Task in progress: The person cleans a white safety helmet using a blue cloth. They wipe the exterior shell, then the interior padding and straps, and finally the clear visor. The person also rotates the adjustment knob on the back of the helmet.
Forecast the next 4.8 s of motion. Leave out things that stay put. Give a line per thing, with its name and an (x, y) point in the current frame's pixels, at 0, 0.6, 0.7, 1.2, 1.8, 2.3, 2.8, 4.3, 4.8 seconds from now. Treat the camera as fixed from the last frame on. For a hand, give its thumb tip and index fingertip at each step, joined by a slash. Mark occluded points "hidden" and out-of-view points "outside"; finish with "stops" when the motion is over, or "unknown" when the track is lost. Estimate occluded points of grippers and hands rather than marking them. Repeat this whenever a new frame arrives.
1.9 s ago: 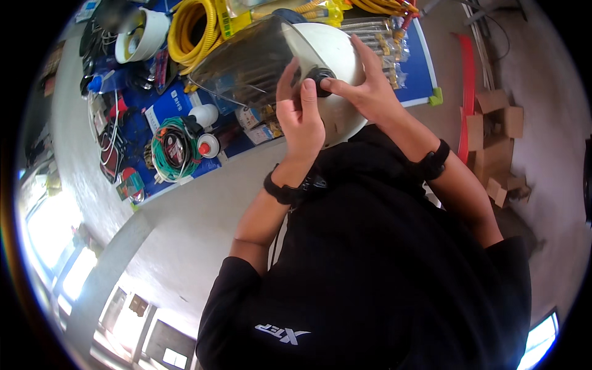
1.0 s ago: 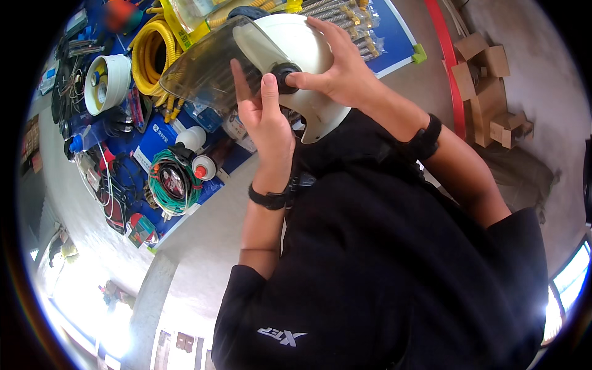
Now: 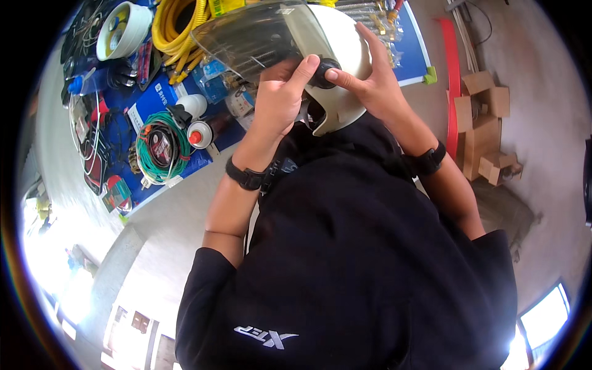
white safety helmet: (328, 65) (311, 64) (310, 63) (324, 61) (311, 73) (308, 85) stops
clear helmet visor: (250, 39) (224, 37) (221, 37) (188, 25) (228, 38) (228, 57) (232, 50) (235, 55) (245, 52)
left hand: (312, 56)/(323, 58) (289, 53)/(288, 41) (289, 56)/(286, 40) (232, 150)/(251, 81) (203, 71)/(179, 47) (300, 86)/(279, 37) (309, 80)/(294, 41) (290, 90)/(287, 34) (270, 94)/(295, 45)
right hand: (326, 76)/(359, 26) (321, 68)/(337, 23) (323, 63)/(339, 20) (397, 8)/(353, 12) (320, 79)/(344, 38) (308, 84)/(311, 42) (315, 77)/(306, 41) (313, 63)/(306, 38) (315, 52)/(300, 40)

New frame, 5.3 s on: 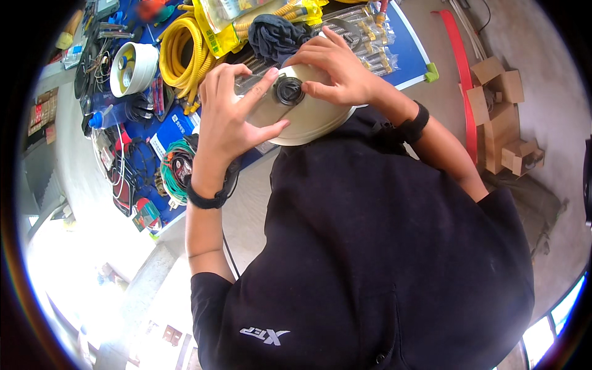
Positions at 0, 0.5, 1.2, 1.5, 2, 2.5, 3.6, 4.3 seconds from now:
clear helmet visor: (240, 87) (228, 89) (220, 94) (213, 96) stops
left hand: (277, 118)/(279, 72) (291, 109)/(291, 80) (296, 102)/(292, 82) (294, 100)/(293, 79) (298, 106)/(298, 83) (300, 104)/(297, 83) (283, 115)/(287, 86) (283, 110)/(287, 82)

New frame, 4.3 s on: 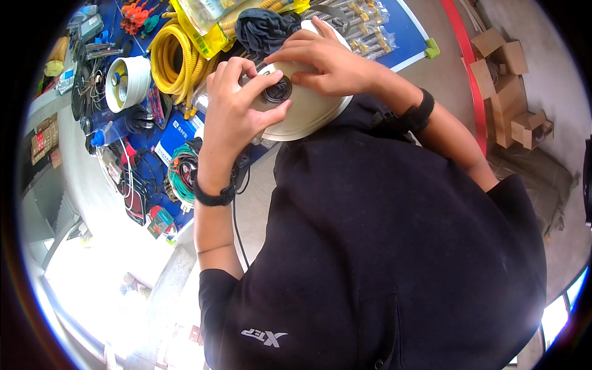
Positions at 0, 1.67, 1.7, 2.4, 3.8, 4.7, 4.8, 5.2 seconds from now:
white safety helmet: (301, 92) (295, 92) (295, 92) (288, 102) (293, 95) (292, 103) (292, 104) (290, 98)
clear helmet visor: (205, 96) (234, 92) (237, 92) (229, 92) (221, 89) (233, 87) (231, 87) (228, 85)
left hand: (280, 104)/(279, 75) (278, 101)/(256, 64) (278, 101)/(250, 60) (273, 99)/(220, 67) (290, 88)/(256, 50) (284, 102)/(200, 71) (283, 102)/(199, 76) (277, 105)/(199, 95)
right hand: (299, 76)/(271, 62) (276, 89)/(276, 65) (276, 89)/(277, 65) (283, 96)/(286, 70) (281, 84)/(278, 64) (288, 97)/(278, 76) (291, 98)/(280, 75) (286, 91)/(279, 69)

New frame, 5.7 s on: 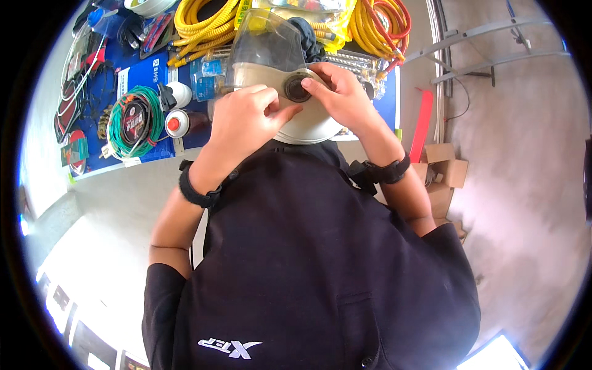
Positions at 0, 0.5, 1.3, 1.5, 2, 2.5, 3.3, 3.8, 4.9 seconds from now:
white safety helmet: (291, 102) (287, 96) (288, 107) (295, 95) (283, 104) (364, 113) (410, 114) (398, 123) (401, 124)
clear helmet visor: (264, 44) (300, 39) (282, 40) (280, 37) (293, 29) (443, 52) (470, 94) (452, 89) (449, 88)
left hand: (293, 109)/(272, 106) (314, 102)/(285, 92) (303, 124)/(269, 68) (286, 100)/(233, 63) (199, 110)/(215, 95) (290, 32)/(317, 47) (406, 33)/(393, 54) (410, 51)/(387, 53) (412, 57)/(397, 36)
right hand: (302, 84)/(302, 73) (324, 87)/(319, 82) (302, 25)/(289, 26) (301, 27)/(288, 28) (309, 28)/(301, 30) (469, 57)/(455, 51) (494, 89)/(483, 94) (482, 85)/(468, 81) (478, 90)/(463, 62)

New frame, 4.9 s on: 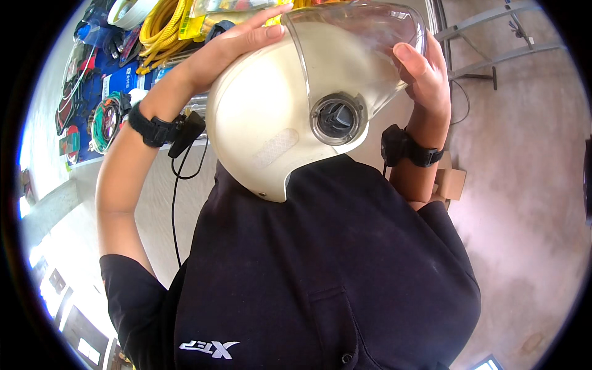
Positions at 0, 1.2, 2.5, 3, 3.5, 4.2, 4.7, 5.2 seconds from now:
white safety helmet: (287, 111) (261, 120) (265, 120) (268, 118) (270, 118) (264, 117) (262, 118) (263, 108)
clear helmet visor: (356, 55) (305, 85) (312, 88) (309, 88) (312, 88) (301, 86) stops
left hand: (279, 27)/(296, 12) (268, 129)/(260, 71) (280, 132)/(266, 77) (278, 124)/(257, 75) (280, 117)/(258, 71) (262, 120)/(247, 77) (267, 116)/(247, 78) (267, 139)/(257, 79)
right hand: (399, 46)/(381, 19) (327, 79)/(315, 65) (320, 91)/(305, 79) (315, 91)/(300, 82) (318, 93)/(303, 82) (297, 100)/(294, 78) (296, 100)/(293, 79) (301, 109)/(297, 81)

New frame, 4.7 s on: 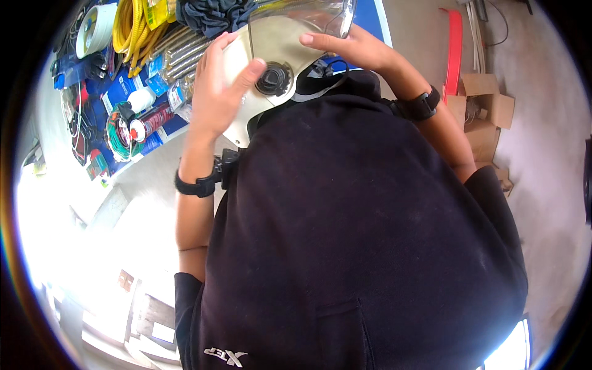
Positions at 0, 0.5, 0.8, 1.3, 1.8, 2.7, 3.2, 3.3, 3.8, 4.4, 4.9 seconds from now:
white safety helmet: (266, 74) (265, 62) (258, 59) (222, 70) (187, 57) (169, 61) (172, 67) (172, 61) (181, 51) (182, 57) (196, 54)
clear helmet visor: (301, 24) (299, 22) (281, 3) (203, 6) (97, 66) (116, 36) (134, 35) (143, 15) (160, 8) (159, 16) (173, 10)
left hand: (269, 71)/(234, 37) (278, 97)/(242, 35) (261, 80)/(216, 33) (180, 92)/(154, 72) (144, 100)/(127, 89) (153, 81)/(143, 74) (153, 71)/(159, 69) (149, 70)/(153, 70) (141, 65)/(147, 67) (142, 68)/(155, 65) (127, 80)/(131, 77)
right hand: (300, 42)/(291, 18) (315, 48)/(299, 19) (304, 43)/(288, 14) outside outside (154, 14)/(128, 1) (167, 22)/(143, 6) (176, 21)/outside (222, 53)/(237, 36) (218, 41)/(218, 35) (246, 16)/outside

